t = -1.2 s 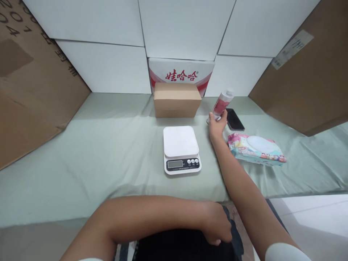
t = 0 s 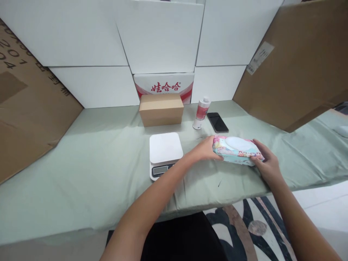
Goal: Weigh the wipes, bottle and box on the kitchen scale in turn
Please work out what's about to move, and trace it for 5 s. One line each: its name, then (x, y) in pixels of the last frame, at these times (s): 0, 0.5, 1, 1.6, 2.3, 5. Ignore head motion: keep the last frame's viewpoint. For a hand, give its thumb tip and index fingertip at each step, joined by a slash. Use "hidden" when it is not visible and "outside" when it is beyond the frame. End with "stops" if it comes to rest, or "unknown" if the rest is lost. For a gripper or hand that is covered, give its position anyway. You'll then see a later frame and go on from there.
colorful pack of wet wipes: (238, 150) (169, 135) (166, 141) (228, 142) stops
left hand: (225, 162)/(222, 140) (158, 153)/(151, 126) (153, 157)/(148, 132) (128, 154)/(126, 123) (139, 157)/(139, 130) (209, 195)/(210, 195)
right hand: (247, 155)/(252, 141) (179, 141)/(186, 122) (172, 147)/(179, 128) (215, 124)/(207, 122) (197, 128)/(193, 125) (219, 120)/(228, 113)

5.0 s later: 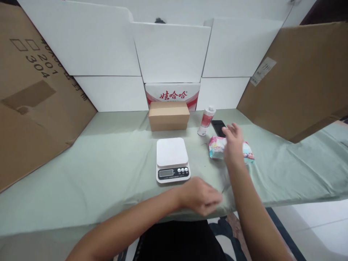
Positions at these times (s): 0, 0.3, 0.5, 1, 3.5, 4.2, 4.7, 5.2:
white bottle with pink label: (206, 121) (205, 120) (204, 120) (171, 133) (205, 122) stops
small brown cardboard box: (169, 116) (169, 116) (169, 116) (169, 116) (169, 116) (171, 112) (171, 132) (173, 137)
left hand: (212, 202)/(213, 201) (208, 221)/(208, 217) (209, 222)/(213, 221) (208, 218)/(208, 217) (181, 145)/(179, 146) unknown

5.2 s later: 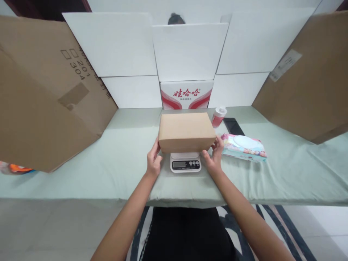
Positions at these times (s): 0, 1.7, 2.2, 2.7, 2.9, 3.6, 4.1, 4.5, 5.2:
white bottle with pink label: (218, 119) (218, 119) (218, 119) (217, 121) (216, 121) (188, 131) (188, 131) (187, 131) (211, 118)
small brown cardboard box: (186, 132) (179, 111) stops
left hand: (162, 156)/(160, 137) (161, 125)/(160, 109) unknown
right hand: (202, 151)/(214, 136) (198, 122)/(201, 109) (194, 120)/(196, 111) (208, 126)/(218, 118) (207, 127)/(213, 124) (182, 144)/(185, 134) (205, 127)/(205, 124) (184, 142)/(185, 135) (204, 126)/(208, 120)

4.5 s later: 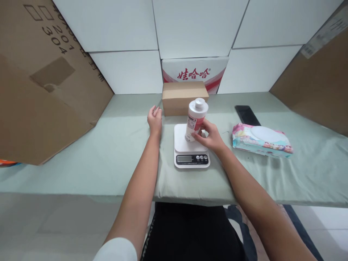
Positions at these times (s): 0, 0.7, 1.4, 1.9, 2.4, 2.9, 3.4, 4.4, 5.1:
white bottle with pink label: (195, 120) (222, 105) stops
colorful pack of wet wipes: (262, 140) (262, 140) (262, 140) (266, 138) (190, 128) stops
left hand: (160, 110)/(156, 106) (161, 110)/(156, 105) (245, 146)/(237, 121) (249, 151)/(245, 124) (182, 145)/(172, 114) (184, 146)/(175, 116) (183, 145)/(173, 116) (170, 140)/(171, 114) (179, 147)/(173, 115)
right hand: (191, 133)/(192, 125) (214, 115)/(219, 107) (283, 144)/(295, 130) (271, 144)/(282, 125) (198, 139)/(208, 113) (200, 139)/(207, 119) (199, 140)/(207, 118) (224, 129)/(224, 109) (214, 124)/(217, 108)

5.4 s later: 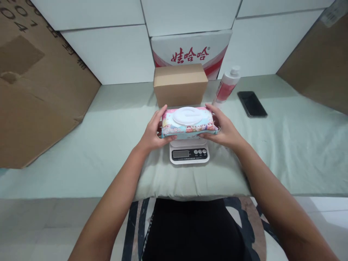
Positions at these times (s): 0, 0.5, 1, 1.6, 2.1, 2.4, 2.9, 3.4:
white bottle with pink label: (226, 88) (226, 88) (226, 88) (226, 90) (211, 94) (195, 107) stops
colorful pack of wet wipes: (189, 123) (264, 140) (273, 134) stops
left hand: (177, 142)/(168, 106) (240, 153)/(252, 117) (264, 164)/(257, 134) (230, 238)/(222, 242) (230, 232)/(225, 233) stops
right hand: (197, 138)/(202, 106) (265, 157)/(284, 123) (284, 151)/(322, 113) (212, 99)/(221, 94) (195, 119)/(199, 107) (184, 128)/(187, 114) (219, 101)/(221, 111) (212, 111)/(222, 119)

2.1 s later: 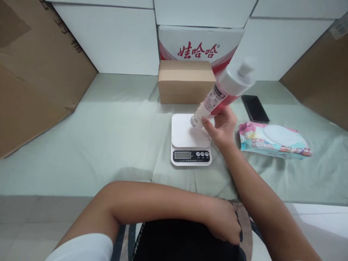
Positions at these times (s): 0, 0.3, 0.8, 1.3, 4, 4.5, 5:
white bottle with pink label: (222, 94) (202, 106) stops
small brown cardboard box: (186, 82) (186, 82) (186, 82) (186, 82) (187, 83) (202, 97) (203, 112)
right hand: (202, 120)/(206, 107) (189, 129)/(193, 114) (226, 103)/(227, 113) (217, 112)/(226, 121) (208, 87)/(211, 81) (233, 128)/(242, 108) (231, 137)/(242, 114)

